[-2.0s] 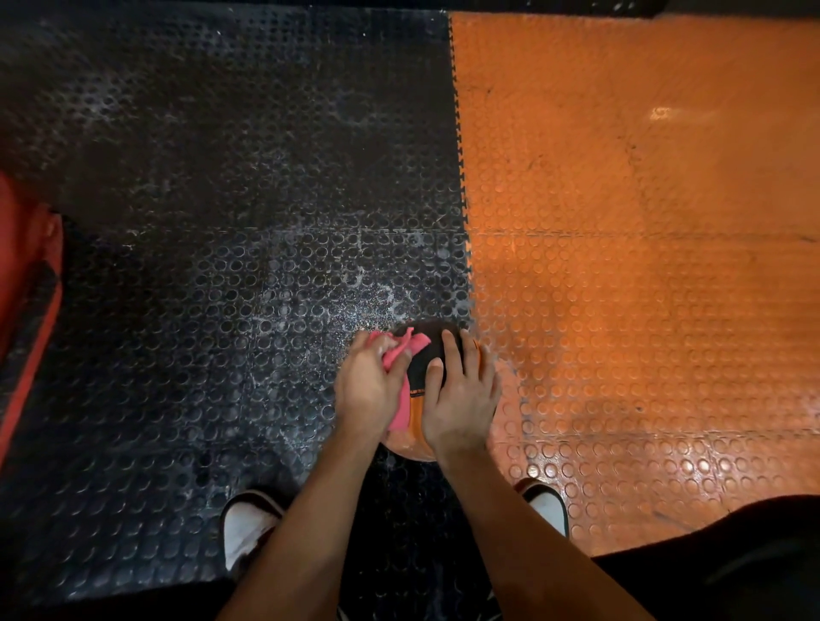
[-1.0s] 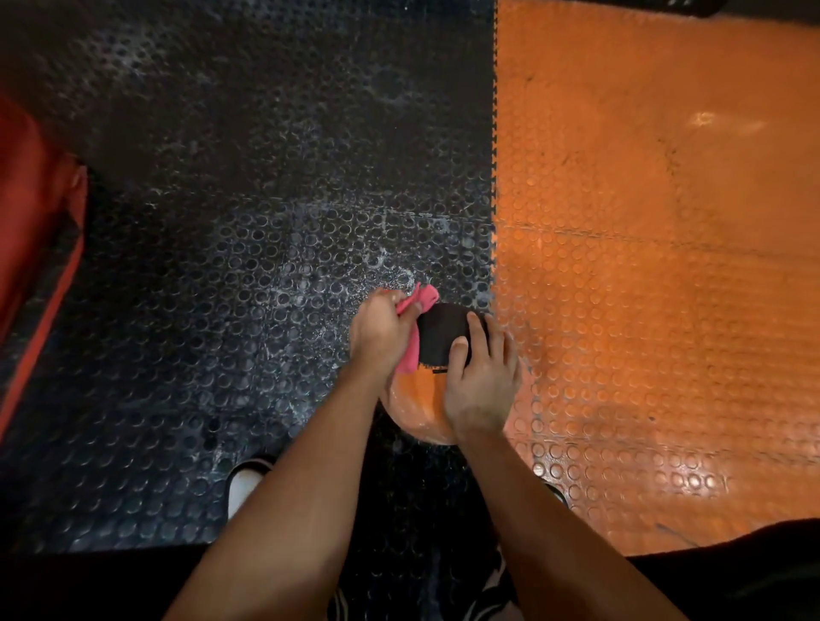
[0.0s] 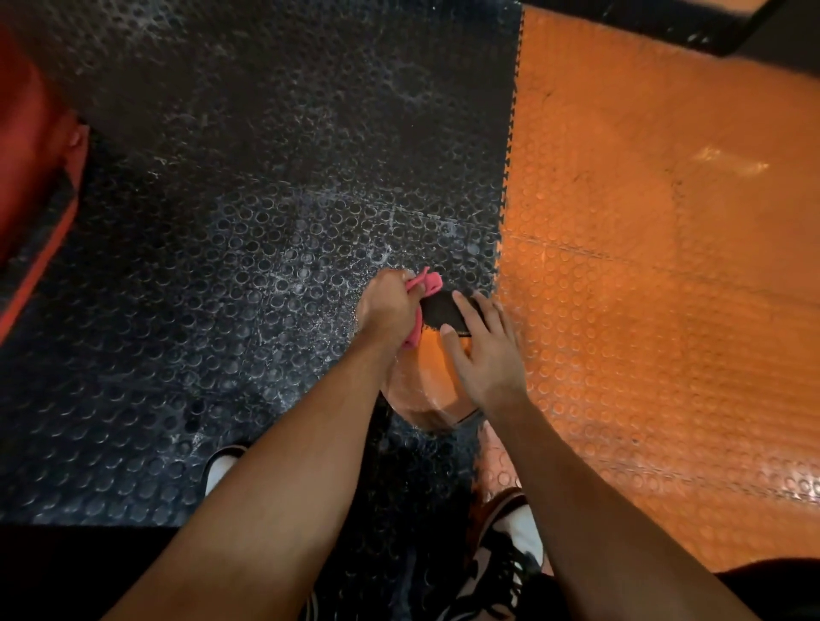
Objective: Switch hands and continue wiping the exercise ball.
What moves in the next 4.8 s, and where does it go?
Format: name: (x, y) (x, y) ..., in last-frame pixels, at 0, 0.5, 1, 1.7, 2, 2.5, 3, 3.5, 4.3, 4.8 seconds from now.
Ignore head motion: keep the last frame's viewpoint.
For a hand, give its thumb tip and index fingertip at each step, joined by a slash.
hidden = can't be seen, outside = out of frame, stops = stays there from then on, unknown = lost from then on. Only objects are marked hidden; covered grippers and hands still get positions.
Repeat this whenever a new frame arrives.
orange and black exercise ball: (441, 359) (433, 353) (439, 347) (436, 335) (437, 333) (437, 331) (429, 331) stops
pink cloth: (418, 300) (403, 343) (413, 332) (411, 320) (415, 333) (399, 319) (422, 281) (433, 350) (447, 288) (442, 327)
left hand: (420, 283)/(412, 293) (415, 331)/(401, 332) (423, 319)/(410, 320) (418, 313)/(409, 307) (429, 336)/(418, 322) (401, 300)/(392, 304) (435, 273)/(423, 268) (434, 377)/(432, 343) (447, 283)/(441, 273) (445, 337)/(444, 314)
right hand: (450, 326)/(458, 294) (453, 316)/(463, 293) (461, 295)/(469, 280) (444, 293)/(446, 270) (460, 292)/(455, 269) (444, 288)/(442, 265) (459, 278)/(448, 263) (453, 296)/(445, 273) (464, 306)/(461, 284) (467, 306)/(462, 277)

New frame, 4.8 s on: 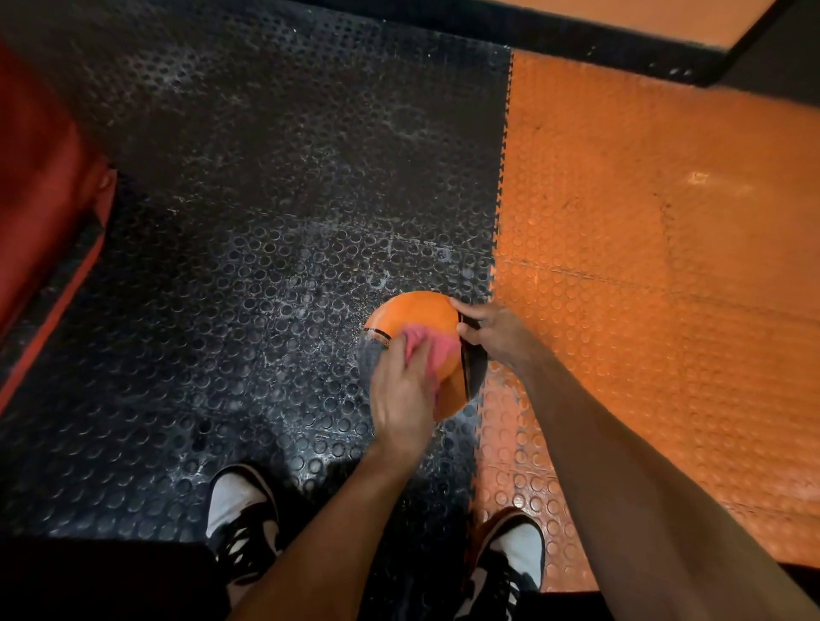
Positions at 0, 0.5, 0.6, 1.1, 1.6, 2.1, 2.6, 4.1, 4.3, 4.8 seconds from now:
orange and black exercise ball: (423, 357) (425, 360) (422, 362) (418, 363) (421, 356) (425, 349) (438, 348) (431, 356) (430, 360) (429, 369)
pink cloth: (430, 348) (410, 365) (410, 377) (389, 335) (392, 310) (382, 356) (409, 363) (404, 370) (399, 373) (399, 379)
left hand: (433, 357)/(433, 336) (416, 382)/(407, 353) (413, 393)/(403, 367) (388, 328)/(379, 321) (390, 299)/(383, 300) (385, 351)/(382, 353) (415, 364)/(405, 360) (407, 376)/(396, 362) (405, 375)/(397, 364) (406, 373)/(397, 375)
right hand: (456, 328)/(451, 301) (437, 299)/(451, 294) (426, 303)/(445, 295) (428, 309)/(445, 296) (417, 313)/(424, 293) (430, 295)/(434, 283) (455, 293)/(458, 282) (447, 305)/(460, 286) (441, 310)/(456, 295) (442, 313)/(463, 301)

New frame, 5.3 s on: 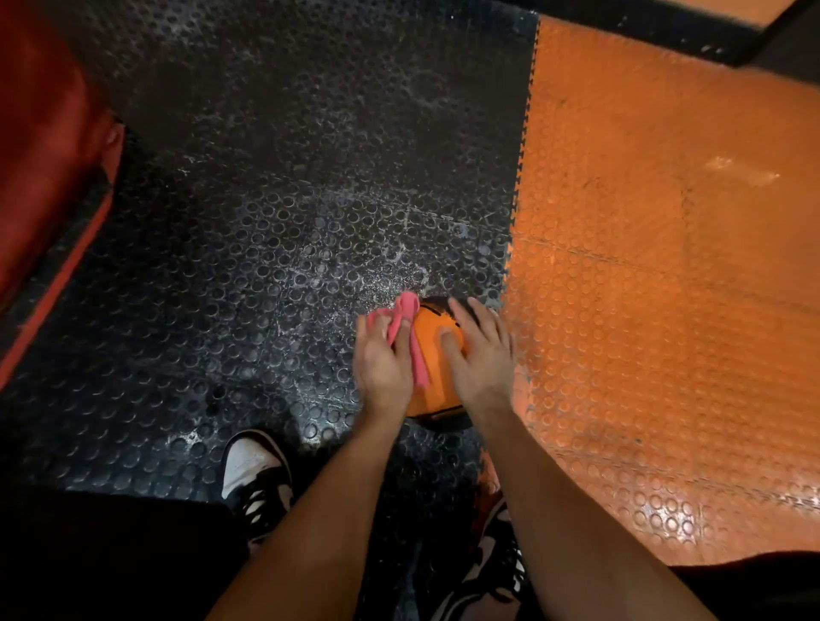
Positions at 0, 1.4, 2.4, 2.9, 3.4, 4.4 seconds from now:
orange and black exercise ball: (442, 364) (443, 379) (450, 395) (449, 382) (442, 385) (463, 366)
pink cloth: (404, 327) (417, 315) (408, 360) (430, 329) (419, 339) (430, 366)
left hand: (405, 319)/(398, 322) (415, 304)/(410, 319) (399, 336)/(386, 353) (431, 313)/(420, 321) (420, 323)/(406, 325) (435, 367)/(420, 345)
right hand: (447, 327)/(456, 300) (443, 350)/(458, 326) (501, 341)/(503, 342) (466, 339)/(475, 322) (447, 352)/(457, 329) (482, 314)/(491, 299)

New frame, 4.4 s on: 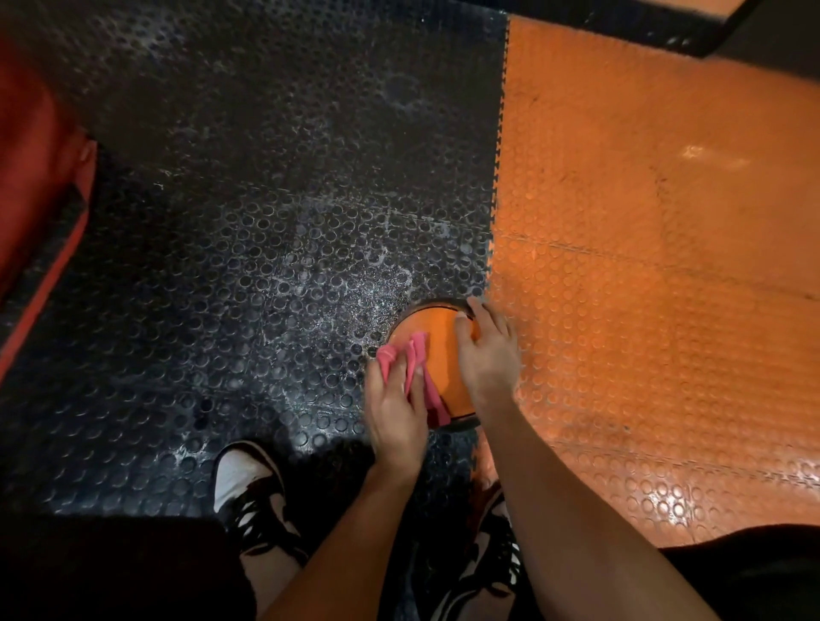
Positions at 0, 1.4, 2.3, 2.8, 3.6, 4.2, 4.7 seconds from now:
orange and black exercise ball: (447, 365) (460, 351) (455, 340) stops
pink cloth: (414, 366) (432, 363) (429, 336) (429, 312) (417, 314) (424, 334) (392, 339)
left hand: (419, 368)/(403, 347) (435, 365)/(423, 346) (432, 338)/(419, 320) (427, 315)/(419, 290) (413, 306)/(405, 294) (439, 340)/(423, 316) (379, 325)/(385, 331)
right hand: (463, 313)/(472, 297) (490, 292)/(490, 286) (464, 289)/(467, 277) (466, 285)/(468, 275) (473, 289)/(476, 277) stops

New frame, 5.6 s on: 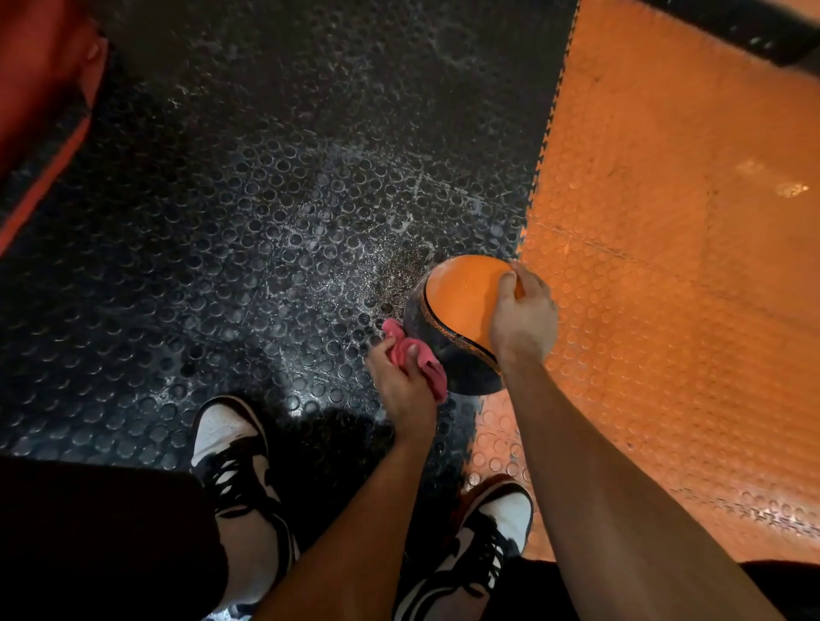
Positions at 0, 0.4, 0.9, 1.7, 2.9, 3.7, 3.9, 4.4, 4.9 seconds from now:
orange and black exercise ball: (473, 325) (473, 326) (472, 327) (474, 329) (480, 336) (482, 345) (480, 348) (479, 347) (474, 352)
pink cloth: (418, 357) (450, 377) (438, 380) (427, 372) (439, 347) (439, 354) (417, 343) (417, 337) (441, 360)
left hand: (407, 340)/(396, 340) (452, 363)/(425, 361) (409, 379)/(416, 377) (399, 372)/(410, 371) (417, 344)/(406, 335) (416, 349)/(411, 330) (391, 340)/(409, 350) (398, 331)/(416, 340) (436, 353)/(407, 339)
right hand: (514, 274)/(515, 261) (516, 276)/(516, 262) (517, 278)/(519, 264) (520, 283)/(522, 268) (532, 298)/(530, 281) (536, 318)/(537, 297) (531, 326)/(535, 306) (511, 298)/(524, 283) (509, 309)/(521, 292)

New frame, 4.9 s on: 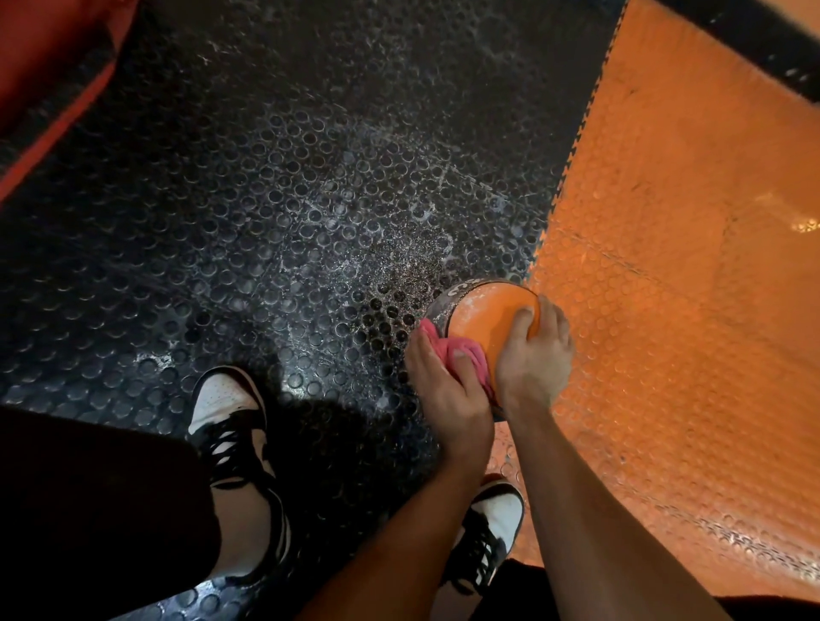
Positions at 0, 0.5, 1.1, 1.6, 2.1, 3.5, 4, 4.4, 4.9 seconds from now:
pink cloth: (456, 353) (414, 338) (443, 336) (462, 346) (423, 310) (447, 311) (449, 323) (439, 302) (457, 334)
left hand: (454, 346)/(424, 329) (403, 317)/(423, 342) (426, 320)/(426, 321) (456, 340)/(436, 317) (410, 307)/(428, 332) (433, 296)/(439, 311) (443, 317)/(428, 308) (425, 292)/(437, 321) (452, 331)/(427, 309)
right hand: (531, 310)/(542, 295) (522, 318)/(536, 300) (528, 330)/(541, 311) (528, 326)/(540, 307) (520, 329)/(532, 308) (518, 321)/(530, 300) (521, 316)/(531, 295) (515, 322)/(527, 299) (522, 326)/(530, 304)

